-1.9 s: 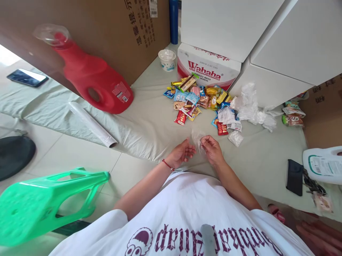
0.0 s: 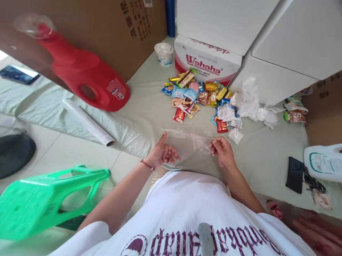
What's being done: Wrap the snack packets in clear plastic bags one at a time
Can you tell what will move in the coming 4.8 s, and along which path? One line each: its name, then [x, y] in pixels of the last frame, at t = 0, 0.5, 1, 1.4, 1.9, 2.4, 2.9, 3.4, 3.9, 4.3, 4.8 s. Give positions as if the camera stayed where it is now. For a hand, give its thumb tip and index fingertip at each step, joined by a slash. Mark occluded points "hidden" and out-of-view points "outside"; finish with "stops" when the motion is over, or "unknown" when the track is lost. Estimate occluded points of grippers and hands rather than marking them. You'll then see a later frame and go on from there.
clear plastic wrap sheet: [191, 144] [194, 147] [187, 149] [201, 148] [199, 150] [191, 146] [203, 152] [202, 154] [201, 151] stops
white and brown snack packet: [187, 107] [187, 107] [187, 107] [187, 107] [187, 107] [187, 107] [187, 107] [187, 107] [187, 107] [187, 107] [195, 100]
left hand: [166, 132]/[175, 156] [179, 154]/[173, 152] [157, 140]/[151, 147] [188, 152]/[190, 146] [184, 163]/[189, 149] [180, 145]/[184, 138] [193, 137]/[196, 128] [192, 141]/[193, 130] [188, 133]/[187, 123] [187, 139]/[188, 128] [187, 139]/[188, 128]
right hand: [213, 140]/[214, 144] [218, 141]/[219, 144] [217, 144]/[219, 147] [226, 150]/[226, 151] [200, 133]/[201, 134] [204, 151]/[200, 141] [228, 181]/[221, 178] [208, 130]/[207, 129] [213, 125]/[209, 121] [206, 127]/[201, 124] [195, 107]/[190, 93]

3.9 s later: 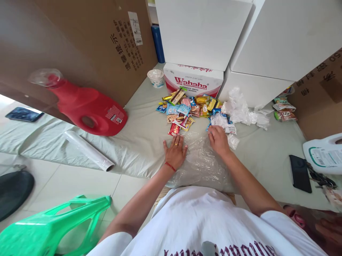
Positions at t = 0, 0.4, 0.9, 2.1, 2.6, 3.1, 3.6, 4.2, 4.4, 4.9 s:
clear plastic wrap sheet: [201, 162] [201, 162] [200, 160] [200, 160] [200, 160] [200, 160] [200, 160] [200, 160] [200, 160] [194, 149]
white and brown snack packet: [181, 121] [181, 121] [188, 114] [200, 160] [196, 155] [197, 153] hidden hidden hidden hidden
light blue snack packet: [184, 110] [184, 110] [184, 110] [184, 110] [184, 110] [191, 118] [192, 152] [207, 152] [206, 153] [198, 151]
left hand: [186, 146]/[184, 136] [186, 151]/[185, 140] [186, 151]/[185, 141] [186, 151]/[184, 140] [185, 150]/[184, 140] [185, 150]/[184, 140] [183, 150]/[183, 140] [188, 160]/[198, 157] [188, 160]/[198, 157] [181, 164]/[192, 155]
right hand: [208, 134]/[205, 131] [202, 137]/[197, 134] [188, 120]/[182, 109] [205, 169]/[198, 151] [197, 154]/[192, 140] [198, 125]/[199, 116] [199, 160]/[193, 149] [201, 175]/[198, 161] [204, 171]/[199, 170] [199, 147]/[197, 148]

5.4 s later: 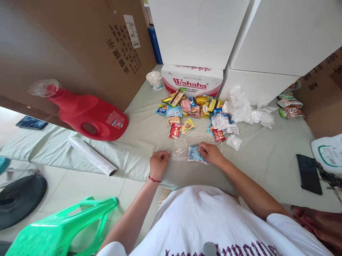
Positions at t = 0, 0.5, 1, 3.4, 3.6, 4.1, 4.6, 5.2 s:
clear plastic wrap sheet: [191, 149] [197, 150] [200, 150] [196, 154] [198, 153] [206, 154] [209, 156] [205, 156]
light blue snack packet: [196, 154] [199, 156] [200, 155] [194, 153] [194, 153] [202, 153] stops
left hand: [168, 152]/[168, 158] [194, 159]/[201, 154] [194, 156]/[201, 150] [183, 153]/[177, 152] [185, 155]/[178, 155] [195, 154]/[202, 154] [197, 155]/[203, 154] [200, 160]/[204, 157]
right hand: [200, 150]/[199, 151] [199, 150]/[199, 151] [199, 138]/[200, 133] [197, 162]/[188, 161] [198, 162]/[189, 161] [216, 168]/[210, 167] [220, 155]/[221, 157] [213, 154]/[214, 156]

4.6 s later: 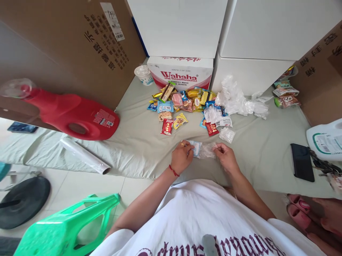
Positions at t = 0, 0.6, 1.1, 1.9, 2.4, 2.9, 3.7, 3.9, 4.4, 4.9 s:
clear plastic wrap sheet: [201, 150] [197, 150] [188, 149] [248, 141] [289, 108] [283, 99] stops
white and brown snack packet: hidden hidden hidden [248, 141] [289, 108] [283, 99] stops
light blue snack packet: [195, 148] [194, 149] [187, 149] hidden hidden hidden hidden hidden hidden hidden
clear plastic wrap sheet: hidden hidden hidden hidden hidden [243, 102] [187, 144] [191, 147] [189, 148] [192, 150]
left hand: [189, 150]/[195, 149] [193, 155]/[197, 152] [177, 149]/[181, 147] [186, 163]/[192, 159] [164, 162]/[166, 157] [165, 161]/[167, 158] [186, 144]/[187, 147] [189, 149]/[190, 150] [180, 145]/[180, 148] [183, 144]/[187, 148]
right hand: [212, 148]/[213, 151] [204, 148]/[206, 150] [193, 147]/[191, 148] [256, 142]/[253, 142] [295, 105]/[289, 105] [243, 105]/[240, 106] [191, 149]/[195, 152] [195, 146]/[195, 143] [200, 149]/[197, 149] [204, 158]/[199, 159]

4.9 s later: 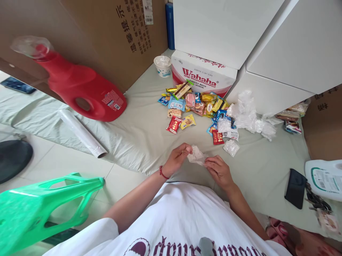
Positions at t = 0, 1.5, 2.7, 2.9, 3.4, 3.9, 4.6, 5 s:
clear plastic wrap sheet: [197, 156] [197, 159] [194, 156] [197, 152] [194, 156] [197, 160] [185, 158] [187, 158]
left hand: [191, 148]/[192, 153] [185, 143]/[190, 147] [194, 158]/[193, 158] [193, 159]/[194, 157] [183, 149]/[181, 152] [170, 140]/[167, 144] [174, 138]/[171, 140] [174, 139]/[170, 141]
right hand: [207, 166]/[201, 166] [209, 154]/[209, 157] [197, 154]/[197, 156] [195, 154]/[194, 155] [206, 154]/[205, 157] [227, 151]/[228, 154] [188, 162]/[189, 161] [195, 156]/[197, 156]

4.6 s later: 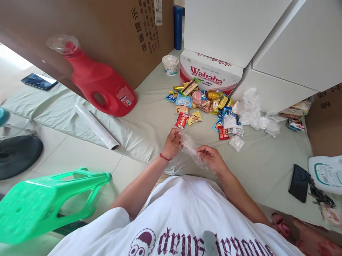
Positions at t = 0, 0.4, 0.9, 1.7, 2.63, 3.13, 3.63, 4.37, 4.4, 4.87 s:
clear plastic wrap sheet: [193, 150] [196, 150] [194, 147] [199, 150] [193, 148] [199, 155] [204, 153] [195, 151] [195, 151] [197, 153]
left hand: [183, 131]/[179, 134] [182, 133]/[179, 135] [188, 156]/[184, 155] [182, 140]/[180, 146] [169, 131]/[168, 139] [173, 136]/[171, 143] [191, 146]/[196, 145] [179, 160]/[179, 153] [178, 159]/[180, 152] [164, 144]/[159, 139]
right hand: [197, 153]/[197, 153] [204, 148]/[204, 149] [203, 148]/[203, 149] [222, 144]/[224, 144] [211, 149]/[212, 150] [225, 157]/[228, 161] [225, 159]/[225, 161] [207, 147]/[204, 143] [199, 152]/[198, 145] [180, 170]/[175, 160]

